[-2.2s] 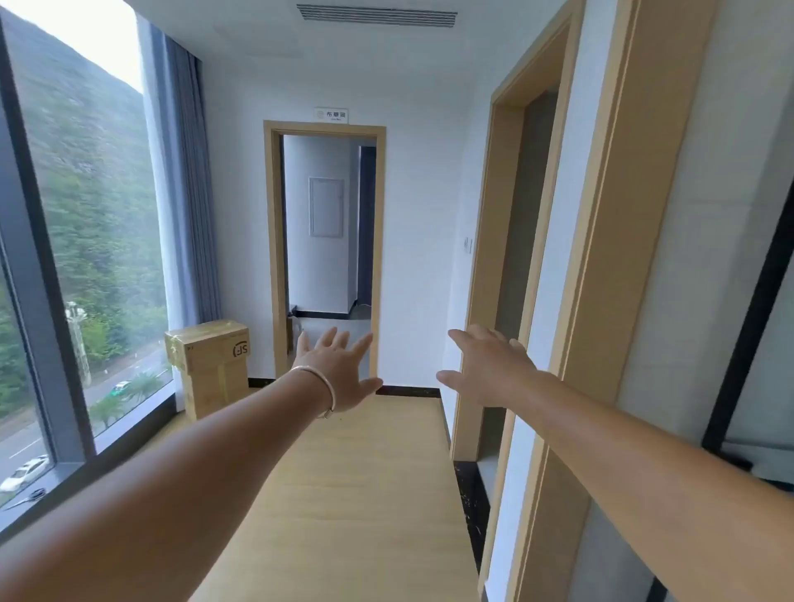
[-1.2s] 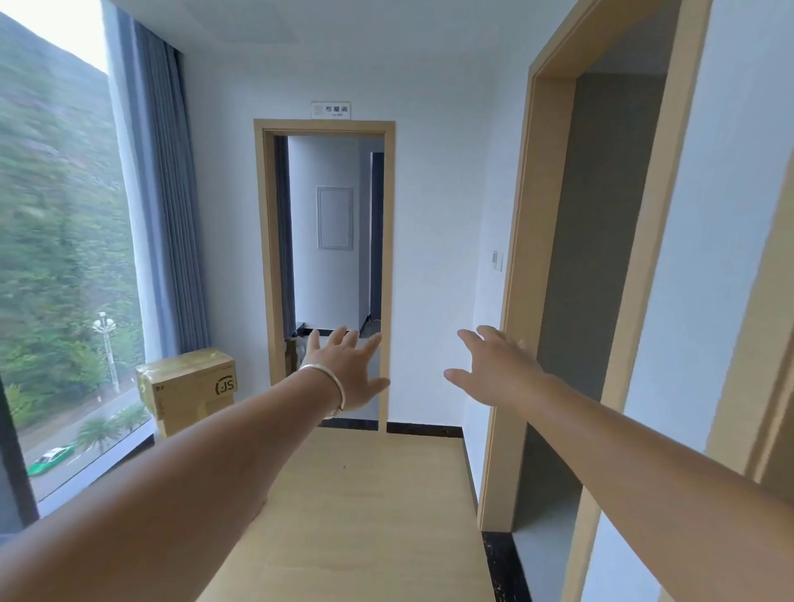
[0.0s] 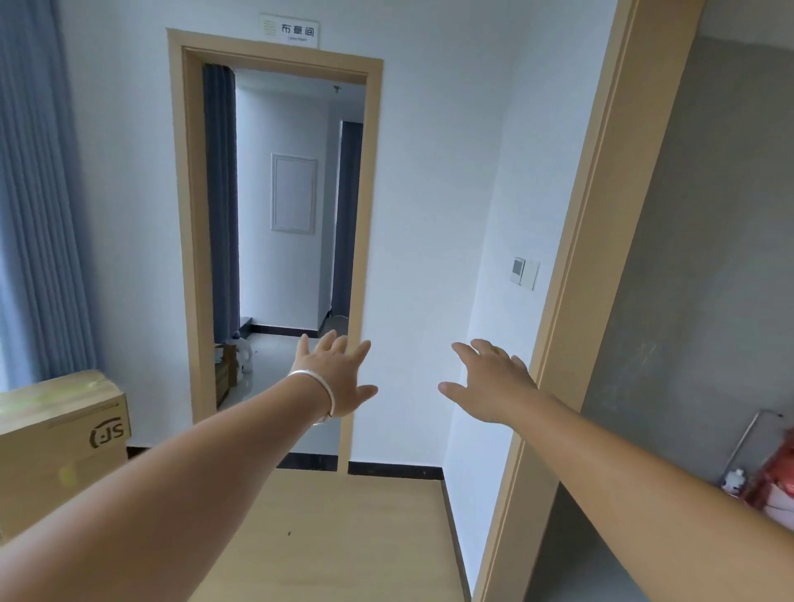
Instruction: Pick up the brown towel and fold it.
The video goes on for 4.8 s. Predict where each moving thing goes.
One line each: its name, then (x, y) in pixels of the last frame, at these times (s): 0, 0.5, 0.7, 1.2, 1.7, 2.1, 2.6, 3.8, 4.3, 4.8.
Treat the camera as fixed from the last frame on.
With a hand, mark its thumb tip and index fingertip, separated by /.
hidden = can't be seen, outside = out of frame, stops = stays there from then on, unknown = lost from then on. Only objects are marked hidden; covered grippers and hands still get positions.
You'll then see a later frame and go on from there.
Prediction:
brown towel: hidden hidden hidden hidden hidden (136, 505) (136, 505) (97, 592) (97, 579) (71, 545)
left hand: (377, 382)/(368, 334) (403, 327)/(395, 299) (402, 316)/(396, 291) (380, 288)/(375, 270) (308, 289)/(299, 275) (225, 301)/(206, 287) (137, 383)/(104, 382) outside outside outside
right hand: (441, 380)/(455, 340) (449, 324)/(455, 303) (442, 317)/(448, 299) (412, 288)/(419, 275) (335, 283)/(336, 275) (254, 285)/(246, 274) (165, 354)/(147, 347) (125, 576)/(103, 566) (113, 544)/(114, 545) (60, 518)/(63, 520)

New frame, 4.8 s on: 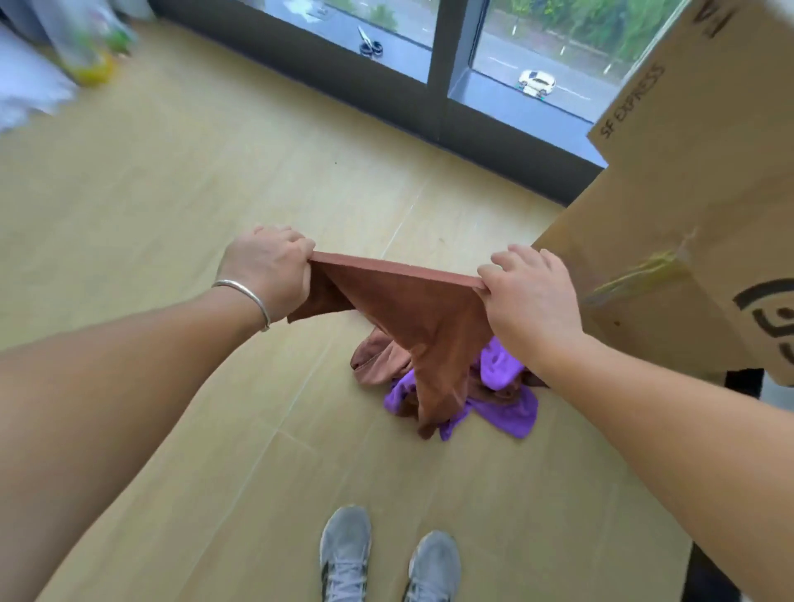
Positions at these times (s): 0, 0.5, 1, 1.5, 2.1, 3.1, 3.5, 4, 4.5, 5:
brown towel: (416, 317) outside outside (46, 557) (200, 576) outside outside (163, 559) (222, 493) (236, 476)
left hand: (299, 257)/(299, 262) outside outside outside outside unknown
right hand: (487, 280)/(491, 288) outside outside (194, 482)/(211, 463) (294, 521)/(305, 499) outside (82, 505)/(113, 479) (279, 512)/(293, 494) (203, 398)/(217, 397) (257, 455)/(234, 439)

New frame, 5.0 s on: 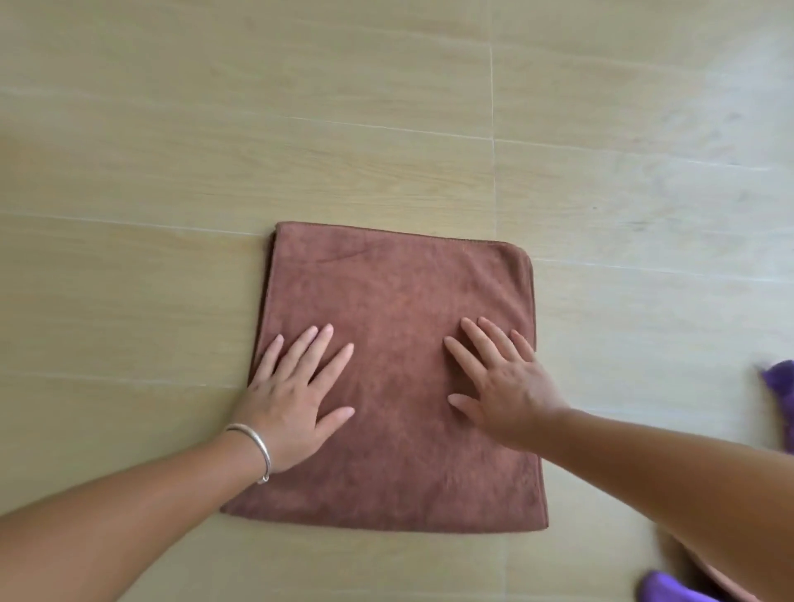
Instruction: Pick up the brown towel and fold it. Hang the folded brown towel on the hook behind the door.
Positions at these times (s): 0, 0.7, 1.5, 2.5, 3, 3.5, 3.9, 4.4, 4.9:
brown towel: (397, 376) (386, 315) (402, 252) hidden hidden hidden hidden hidden hidden
left hand: (347, 408)/(343, 349) (309, 452)/(313, 385) (253, 341)/(272, 289) unknown
right hand: (450, 396)/(448, 337) (458, 451)/(453, 380) (542, 342)/(524, 287) unknown

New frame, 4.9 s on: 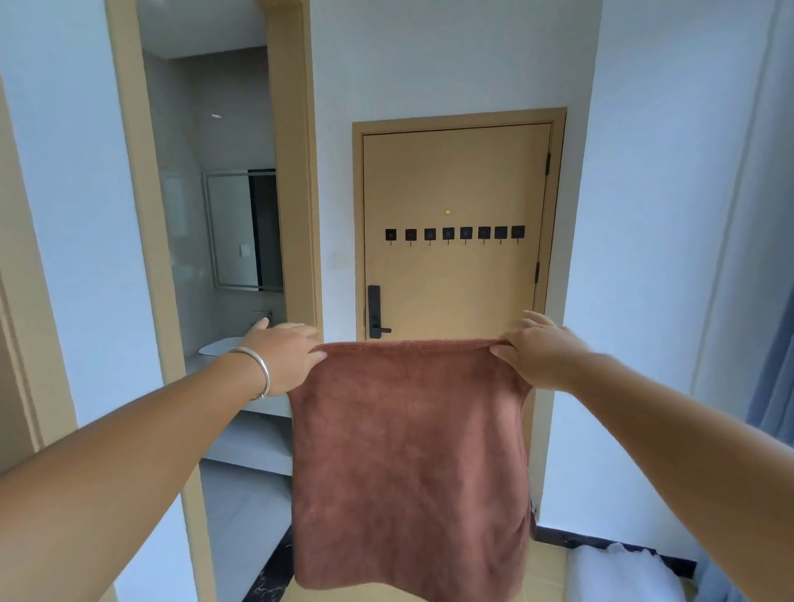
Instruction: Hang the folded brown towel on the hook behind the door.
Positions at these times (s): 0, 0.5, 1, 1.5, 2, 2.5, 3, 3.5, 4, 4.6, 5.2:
brown towel: (411, 465) (410, 367) (372, 341) (366, 312) (386, 297) (385, 287) (375, 274) (382, 264) (384, 259) (382, 264) (386, 267)
left hand: (320, 347)/(316, 350) (339, 311)/(331, 315) (326, 288)/(321, 288) (329, 281)/(323, 285) (353, 266)/(345, 269) (359, 263)/(355, 265) (358, 250)/(355, 255) (364, 244)/(359, 248) (365, 243)/(371, 239) (373, 250)/(381, 248) (378, 259)/(382, 261)
right hand: (491, 342)/(495, 345) (461, 308)/(463, 309) (419, 283)/(424, 286) (404, 278)/(409, 281) (415, 262)/(418, 266) (411, 264)/(416, 269) (403, 251)/(408, 256) (405, 243)/(408, 247) (406, 242)/(399, 242) (397, 249)/(395, 247) (396, 251)/(395, 251)

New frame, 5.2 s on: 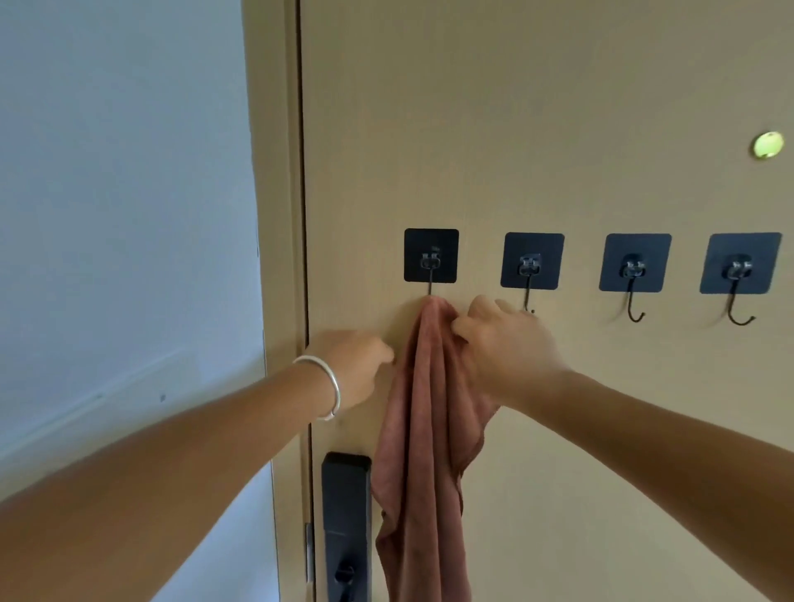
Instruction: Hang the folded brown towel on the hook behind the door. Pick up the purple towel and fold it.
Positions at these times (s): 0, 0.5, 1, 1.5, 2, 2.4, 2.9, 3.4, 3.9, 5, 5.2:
brown towel: (428, 459) (433, 433) hidden hidden hidden hidden hidden hidden hidden hidden hidden
left hand: (368, 362)/(387, 366) (598, 273)/(635, 220) outside unknown
right hand: (460, 336)/(453, 329) (695, 289)/(679, 248) outside unknown

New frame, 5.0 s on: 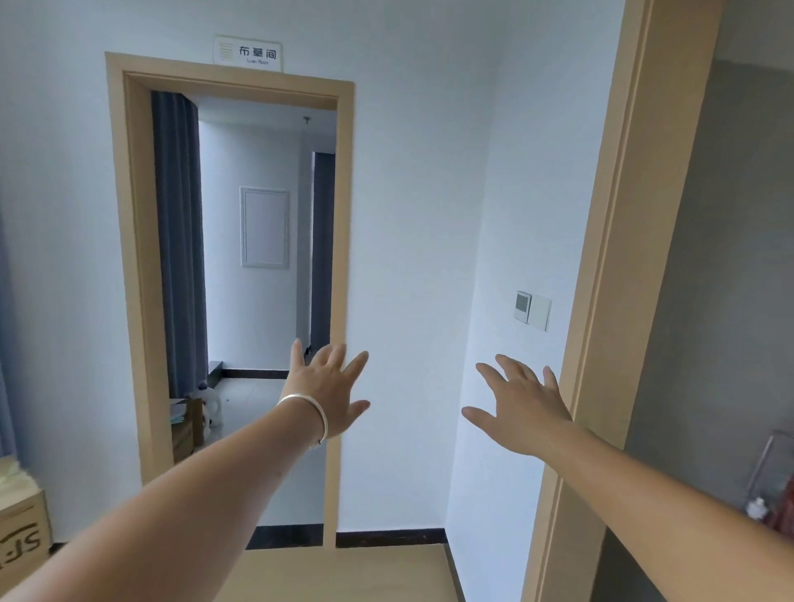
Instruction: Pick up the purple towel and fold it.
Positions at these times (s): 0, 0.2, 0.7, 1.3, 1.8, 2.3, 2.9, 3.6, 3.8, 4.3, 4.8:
left hand: (370, 394)/(365, 343) (367, 383)/(364, 341) (360, 349)/(356, 321) (309, 331)/(302, 310) (185, 334)/(169, 314) (42, 408)/outside outside outside outside outside outside
right hand: (465, 403)/(481, 359) (451, 391)/(466, 355) (432, 342)/(442, 321) (359, 321)/(362, 304) (245, 319)/(243, 303) (113, 368)/(96, 350) (28, 516)/outside outside outside outside outside

